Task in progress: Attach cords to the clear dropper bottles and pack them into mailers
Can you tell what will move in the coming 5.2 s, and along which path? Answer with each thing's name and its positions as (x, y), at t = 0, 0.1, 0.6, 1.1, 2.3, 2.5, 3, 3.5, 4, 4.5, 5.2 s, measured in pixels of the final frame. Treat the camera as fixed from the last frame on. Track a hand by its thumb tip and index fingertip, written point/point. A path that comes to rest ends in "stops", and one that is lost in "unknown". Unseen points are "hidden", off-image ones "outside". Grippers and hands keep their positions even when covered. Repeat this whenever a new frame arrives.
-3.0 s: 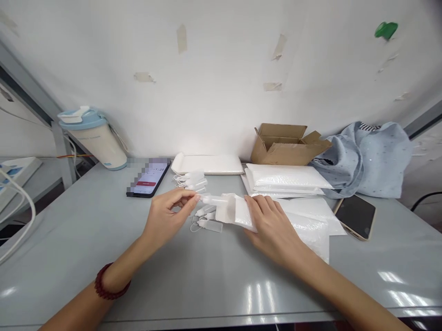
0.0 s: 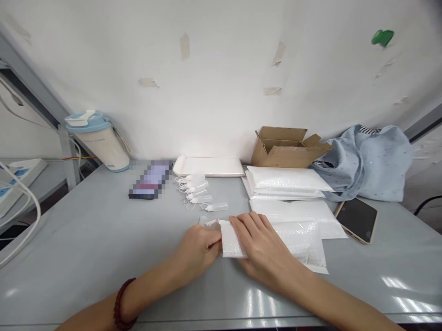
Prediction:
white bubble mailer: (271, 243) (270, 243) (264, 228) (257, 224) (272, 227) (273, 226) (312, 212) (316, 216) (312, 215) stops
white bubble mailer: (209, 166) (209, 166) (209, 166) (209, 166) (209, 166) (209, 166) (209, 166) (209, 166) (209, 166) (208, 163) (232, 184)
left hand: (219, 242)/(208, 250) (220, 246)/(208, 252) (213, 215)/(209, 210) (212, 210)/(198, 233) (216, 224)/(228, 219) (219, 226)/(233, 222) (270, 221)/(271, 227) (262, 214)/(262, 229) (222, 171)/(219, 166) (223, 173)/(222, 167) (213, 193)/(212, 183)
right hand: (245, 242)/(229, 223) (246, 242)/(229, 223) (248, 230)/(236, 210) (246, 227)/(230, 211) (245, 230)/(233, 219) (249, 230)/(237, 221) (275, 205)/(265, 198) (286, 210)/(275, 212) (273, 209)/(264, 215) (265, 209)/(260, 220) (266, 204)/(254, 192)

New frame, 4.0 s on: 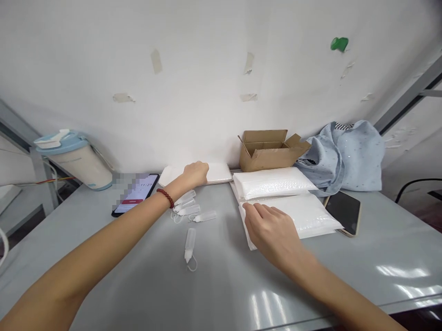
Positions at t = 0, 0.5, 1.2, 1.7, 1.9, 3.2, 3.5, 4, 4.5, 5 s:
white bubble mailer: (195, 173) (195, 172) (211, 194) (213, 204) (239, 227) (254, 233) (256, 234) (251, 243) (243, 250) (243, 270)
clear dropper bottle with cord: (190, 244) (190, 244) (190, 244) (190, 244) (190, 245) (192, 252) (183, 235) hidden hidden hidden
left hand: (209, 178)/(207, 173) (212, 180)/(210, 174) (196, 204)/(196, 194) (175, 206)/(180, 200) (193, 238)/(201, 228) (183, 258)/(179, 257) (181, 243)/(184, 244) (199, 232)/(203, 238) (181, 215)/(183, 212) (190, 222)/(191, 219)
right hand: (258, 213)/(251, 220) (250, 214)/(248, 226) (250, 210)/(237, 198) (255, 214)/(229, 194) (233, 245)/(216, 209) (242, 233)/(227, 212) (243, 234)/(226, 212) (239, 246)/(219, 217) (238, 254)/(222, 228) (234, 277)/(222, 257)

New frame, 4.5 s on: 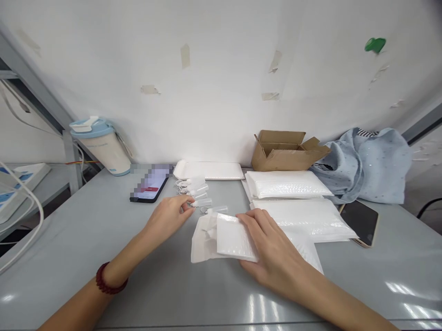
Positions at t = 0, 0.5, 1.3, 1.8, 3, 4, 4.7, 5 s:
white bubble mailer: (258, 245) (256, 265) (261, 252) (262, 258) (262, 251) (262, 261) (260, 252) (251, 270)
clear dropper bottle with cord: (218, 210) (218, 210) (195, 210) hidden hidden hidden hidden hidden
left hand: (194, 207)/(195, 204) (202, 214)/(202, 212) (179, 203)/(178, 208) (210, 234)/(214, 247) (192, 211)/(189, 217) (203, 251)/(197, 267) (219, 222)/(218, 235) (213, 217)/(203, 235)
right hand: (250, 250)/(236, 222) (244, 272)/(233, 251) (245, 245)/(242, 225) (244, 257)/(236, 239) (246, 244)/(243, 228) (241, 262)/(233, 243) (232, 243)/(246, 209) (236, 229)/(235, 222)

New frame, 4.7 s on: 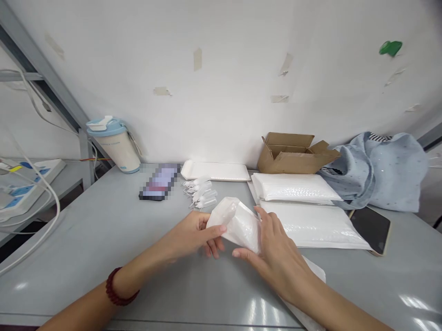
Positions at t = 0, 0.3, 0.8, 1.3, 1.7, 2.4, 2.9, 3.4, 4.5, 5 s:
white bubble mailer: (268, 254) (259, 271) (249, 283) (262, 292) (275, 282) (320, 224) stops
white bubble mailer: (215, 171) (215, 171) (215, 171) (215, 171) (215, 171) (215, 171) (215, 171) hidden (222, 193) (208, 199)
left hand: (226, 222)/(224, 235) (221, 216)/(211, 234) (231, 239)/(241, 223) (228, 267)/(244, 244) (234, 232)/(233, 248) (283, 212)/(274, 227) (231, 181)/(229, 179) unknown
right hand: (239, 243)/(252, 210) (243, 230)/(242, 223) (247, 227)/(242, 211) (257, 232)/(251, 229) (242, 236)/(236, 244) (249, 276)/(241, 284) (250, 258)/(250, 269) (249, 257)/(247, 268) (258, 225)/(248, 207) (258, 222)/(243, 207)

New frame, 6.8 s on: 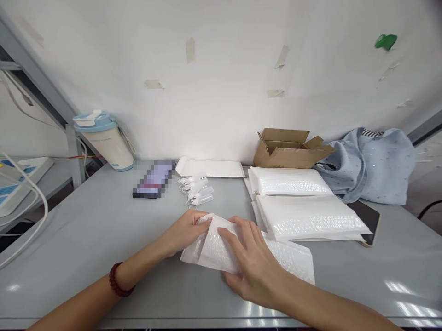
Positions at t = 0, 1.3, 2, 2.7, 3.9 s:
left hand: (217, 227)/(207, 234) (188, 193)/(189, 197) (204, 215)/(210, 216) (182, 180)/(184, 180) (209, 234)/(210, 252)
right hand: (234, 267)/(219, 232) (235, 246)/(229, 222) (234, 252)/(226, 225) stops

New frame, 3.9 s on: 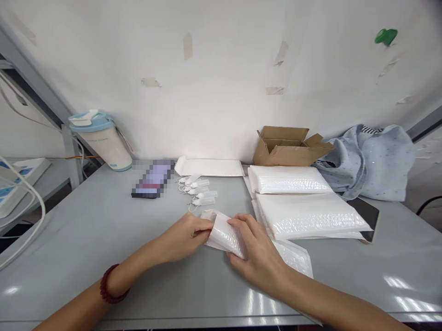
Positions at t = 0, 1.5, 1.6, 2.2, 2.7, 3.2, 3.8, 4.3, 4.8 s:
white bubble mailer: (257, 252) (254, 253) (255, 254) (250, 249) (251, 254) (253, 256) (257, 258) (252, 256) (298, 259)
left hand: (209, 233)/(211, 251) (204, 236)/(202, 253) (199, 241)/(196, 254) (207, 214)/(199, 223) (207, 216)/(202, 228) (213, 222)/(211, 237) (214, 248)/(225, 227) (194, 256)/(223, 232) (210, 224)/(203, 243)
right hand: (236, 250)/(228, 224) (236, 255)/(224, 228) (235, 257)/(222, 230) (233, 253)/(227, 223) (219, 275)/(213, 247) (219, 282)/(210, 241) (221, 280)/(213, 233) (242, 271)/(214, 236) unknown

